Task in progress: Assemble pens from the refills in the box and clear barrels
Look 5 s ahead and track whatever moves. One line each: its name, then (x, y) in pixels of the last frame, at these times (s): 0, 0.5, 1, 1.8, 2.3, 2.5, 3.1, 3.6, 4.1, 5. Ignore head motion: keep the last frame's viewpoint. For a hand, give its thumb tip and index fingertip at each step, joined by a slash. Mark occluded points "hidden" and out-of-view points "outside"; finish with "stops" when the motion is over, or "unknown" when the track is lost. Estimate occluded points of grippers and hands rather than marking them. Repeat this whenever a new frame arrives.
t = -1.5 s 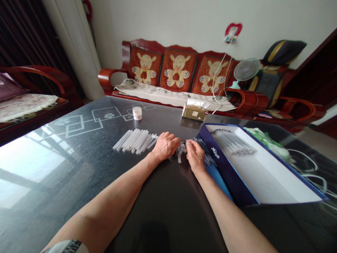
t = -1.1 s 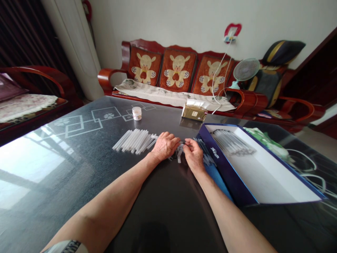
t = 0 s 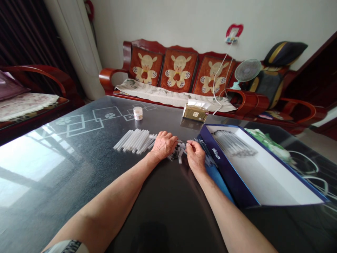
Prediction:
clear pen barrel: (165, 139) (168, 140) (162, 139) (165, 138) (167, 113) (163, 124) (176, 128) (179, 140) stops
thin black pen refill: hidden hidden hidden (181, 144) (202, 140) (200, 150) hidden hidden hidden hidden
left hand: (179, 142)/(177, 141) (181, 144)/(180, 141) (179, 142)/(177, 141) (177, 144)/(181, 140) (169, 116)/(171, 110) (156, 111)/(155, 109) (166, 121)/(164, 120) (180, 140)/(179, 148) (180, 142)/(180, 143) (178, 138)/(178, 143)
right hand: (187, 144)/(186, 142) (185, 144)/(183, 143) (196, 141)/(193, 142) (187, 146)/(182, 143) (207, 141)/(204, 141) (206, 145)/(201, 146) (190, 130)/(187, 134) (188, 134)/(190, 132) (189, 133)/(188, 136) (199, 132)/(197, 132)

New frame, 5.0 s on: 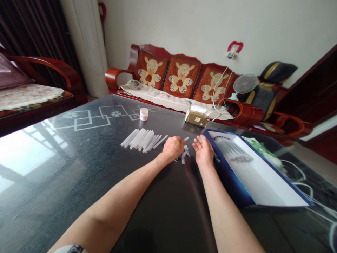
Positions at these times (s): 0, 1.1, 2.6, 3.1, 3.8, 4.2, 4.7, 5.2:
clear pen barrel: (182, 141) (147, 123) hidden hidden hidden hidden hidden hidden
clear pen barrel: hidden hidden hidden hidden (219, 132) (194, 137) (184, 140) (170, 140)
left hand: (183, 140)/(182, 145) (149, 124)/(148, 124) (180, 141)/(178, 144) (178, 140)/(177, 143) (181, 140)/(181, 140) (187, 145)/(190, 138) (182, 142)/(183, 138) (184, 142)/(182, 140)
right hand: (203, 136)/(200, 136) (191, 144)/(189, 149) (219, 131)/(215, 130) (218, 147)/(217, 151) (219, 130)/(219, 129) (191, 137)/(201, 131) (196, 136)/(195, 140) (188, 138)/(187, 142)

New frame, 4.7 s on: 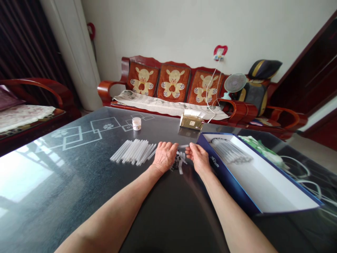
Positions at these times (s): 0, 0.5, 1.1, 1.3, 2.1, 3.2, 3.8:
clear pen barrel: (179, 147) (164, 149) (164, 150) (164, 150) (162, 150) (157, 149) (158, 148)
left hand: (176, 149)/(177, 145) (178, 149)/(176, 148) (179, 149)/(174, 150) (179, 150)/(174, 151) (174, 148)/(175, 145) (176, 149)/(174, 149) (173, 149)/(176, 144)
right hand: (190, 143)/(190, 146) (182, 145)/(182, 149) (182, 147)/(181, 148) (182, 149)/(181, 148) (180, 152)/(178, 152) (196, 143)/(196, 141) (191, 151)/(189, 148)

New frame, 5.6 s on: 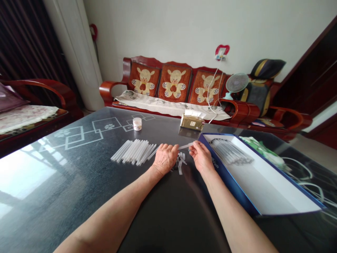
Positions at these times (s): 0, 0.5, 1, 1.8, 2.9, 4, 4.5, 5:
clear pen barrel: (184, 146) (180, 146) (178, 148) (174, 146) (125, 141) hidden hidden hidden
left hand: (178, 151)/(177, 147) (178, 149)/(176, 150) (180, 151)/(177, 151) (175, 148)/(174, 146) (127, 142)/(127, 141) (162, 153)/(163, 157) stops
right hand: (193, 141)/(195, 142) (191, 141)/(189, 139) (187, 142)/(187, 145) (186, 153)/(185, 152) (187, 151)/(186, 154) (191, 147)/(187, 146) (217, 152)/(217, 155) unknown

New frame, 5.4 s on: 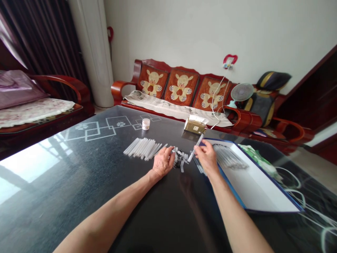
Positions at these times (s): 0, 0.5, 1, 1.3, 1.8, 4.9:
clear pen barrel: (195, 148) (184, 150) (171, 151) (169, 151) stops
left hand: (174, 154)/(174, 148) (176, 156)/(182, 151) (178, 153)/(180, 151) (180, 153)/(177, 152) stops
right hand: (196, 144)/(202, 140) (194, 149)/(194, 147) (186, 151)/(186, 153) (184, 151)/(183, 153) (184, 152)/(184, 150) (186, 151)/(185, 151)

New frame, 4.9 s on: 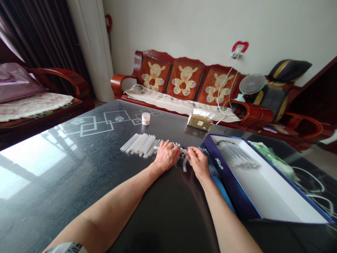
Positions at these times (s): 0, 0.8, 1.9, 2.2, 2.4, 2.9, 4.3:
clear pen barrel: (169, 149) (169, 149) (164, 148) (164, 147) (164, 148) (177, 142) (179, 150)
thin black pen refill: hidden hidden hidden (183, 150) (199, 150) hidden hidden
left hand: (181, 151)/(178, 150) (182, 151)/(177, 152) (181, 152)/(179, 151) (178, 149)/(179, 146) (176, 149)/(180, 146) (183, 155)/(190, 155) (183, 150)/(178, 150)
right hand: (190, 149)/(188, 148) (189, 151)/(186, 150) (185, 153)/(181, 150) (191, 153)/(187, 152) (201, 152)/(199, 151) (196, 149)/(193, 147) (188, 145)/(189, 146)

